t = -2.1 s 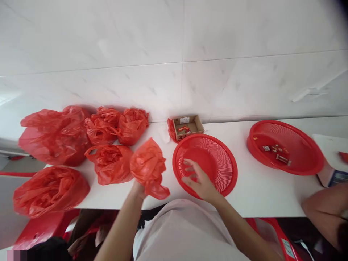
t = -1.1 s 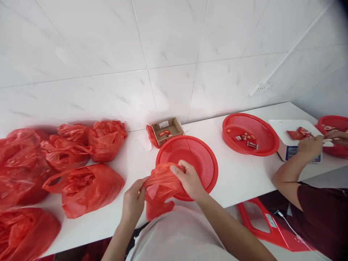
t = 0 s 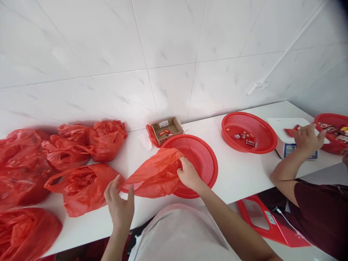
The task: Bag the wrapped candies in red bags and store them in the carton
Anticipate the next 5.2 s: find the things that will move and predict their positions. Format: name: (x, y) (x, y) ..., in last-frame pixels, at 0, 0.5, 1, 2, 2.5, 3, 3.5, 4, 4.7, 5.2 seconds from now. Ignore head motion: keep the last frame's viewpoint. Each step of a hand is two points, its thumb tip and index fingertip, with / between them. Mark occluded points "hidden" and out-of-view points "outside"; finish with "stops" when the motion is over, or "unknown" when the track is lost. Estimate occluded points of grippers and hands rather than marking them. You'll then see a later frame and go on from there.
small red plastic bag: (157, 176) (153, 191) (152, 189) (169, 187) (176, 186) (163, 182) (149, 179) (149, 187) (155, 183) (155, 184)
red plastic basket: (249, 133) (249, 133) (249, 133) (242, 128) (212, 125) (166, 163) (199, 160) stops
handful of red wrapped candies: hidden hidden hidden hidden hidden (171, 155) (201, 153) (200, 156) (198, 156) (166, 181)
orange wrapped candy: hidden hidden hidden hidden (189, 123) (149, 168) (184, 161) stops
bunch of red wrapped candies: hidden hidden hidden hidden hidden (176, 174) (207, 169) (203, 168) stops
dark red and white wrapped candy: hidden hidden hidden hidden hidden (176, 158) (207, 155) hidden hidden (203, 154)
left hand: (135, 184)/(124, 177) (138, 181)/(140, 178) (141, 191)/(122, 172) unknown
right hand: (180, 169)/(173, 157) (177, 171)/(167, 163) (175, 176)/(165, 167) (235, 142)/(237, 143) (221, 158)/(220, 153) (188, 192)/(184, 188) (211, 185)/(206, 176) (196, 153)/(198, 145) (195, 154)/(197, 150) (161, 169)/(159, 169)

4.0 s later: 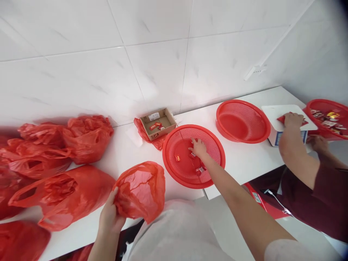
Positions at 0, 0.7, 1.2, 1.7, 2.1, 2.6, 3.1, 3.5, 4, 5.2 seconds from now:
small red plastic bag: (140, 191) (146, 188) (147, 188) (142, 195) (143, 190) (144, 187) (142, 189) (139, 191) (138, 194) (133, 196)
handful of red wrapped candies: (194, 150) (192, 150) (158, 184) (155, 181) (153, 179) (152, 179) (150, 183) hidden hidden hidden
orange wrapped candy: (177, 158) (177, 158) (177, 158) (177, 158) (177, 158) (177, 158) (164, 167) (149, 178) hidden hidden
bunch of red wrapped candies: (200, 170) (200, 170) (200, 170) (200, 170) (200, 170) (200, 170) (200, 170) (200, 170) (198, 169) (129, 200)
left hand: (120, 189)/(123, 185) (127, 183)/(131, 179) (129, 184)/(134, 179) (121, 193)/(120, 197) (133, 196)/(118, 190) (134, 199)/(130, 196) (130, 200)/(127, 195) (128, 199)/(125, 190) (122, 205)/(122, 197) (117, 207)/(108, 198)
right hand: (190, 147)/(191, 139) (189, 148)/(190, 143) (152, 172)/(150, 171) unknown

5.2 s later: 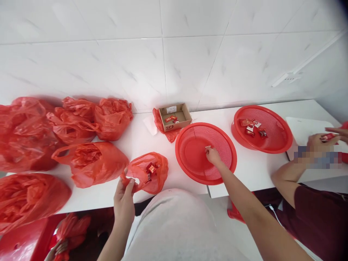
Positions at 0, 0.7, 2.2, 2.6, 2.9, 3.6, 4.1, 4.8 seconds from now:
small red plastic bag: (147, 173) (144, 177) (128, 187) (146, 203) (147, 194) (153, 193) (158, 179) (167, 190)
bunch of red wrapped candies: (152, 170) (150, 177) hidden hidden hidden hidden hidden hidden
dark red and white wrapped candy: (208, 149) (141, 180) (136, 190) hidden hidden hidden hidden hidden
left hand: (134, 178)/(127, 169) (126, 182)/(117, 174) (103, 191)/(105, 192) (155, 202)/(155, 196) (145, 181)/(149, 194) (142, 185)/(146, 179) (143, 188)/(150, 181) (158, 182)/(157, 191)
right hand: (207, 152)/(205, 149) (161, 173)/(163, 170) (164, 172)/(158, 168) (139, 206)/(136, 210) (157, 187)/(151, 186) (148, 184)/(140, 183) (163, 152)/(166, 156) (145, 178)/(149, 177)

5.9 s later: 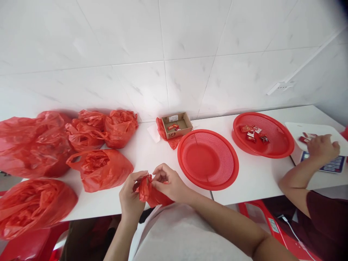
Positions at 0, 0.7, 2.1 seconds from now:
small red plastic bag: (153, 193) (162, 186) (156, 187)
left hand: (147, 182)/(147, 175) (148, 180)/(149, 178) (138, 178)/(141, 178)
right hand: (152, 183)/(152, 177) (161, 180)/(161, 181) (156, 178)/(153, 180)

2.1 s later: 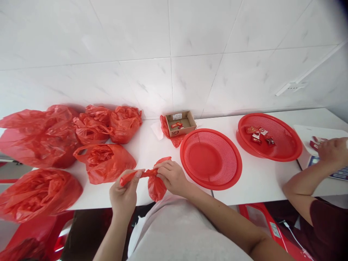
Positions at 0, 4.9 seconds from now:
large red bag stuffed with bags: (108, 162) (97, 159)
left hand: (140, 173)/(144, 173) (81, 166)/(78, 167)
right hand: (158, 174)/(155, 176) (199, 165)/(198, 159)

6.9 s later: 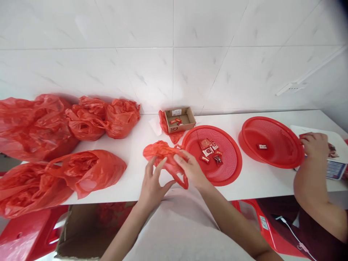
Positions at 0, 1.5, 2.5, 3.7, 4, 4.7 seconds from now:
small red plastic bag: (166, 158) (160, 169) (150, 171) (157, 171) stops
red wrapped candy: (205, 159) (202, 154) (153, 172) (163, 171) stops
dark wrapped candy: (218, 160) (218, 160) hidden (153, 173) stops
white and red wrapped candy: (208, 152) (208, 152) (208, 152) (206, 152) (206, 152) (198, 153)
left hand: (170, 179)/(162, 160) (141, 163)/(149, 163) (136, 172)/(134, 169) (138, 171)/(141, 168) (135, 175)/(138, 179) (135, 175)/(138, 187)
right hand: (176, 155)/(172, 155) (200, 156)/(200, 155) unknown

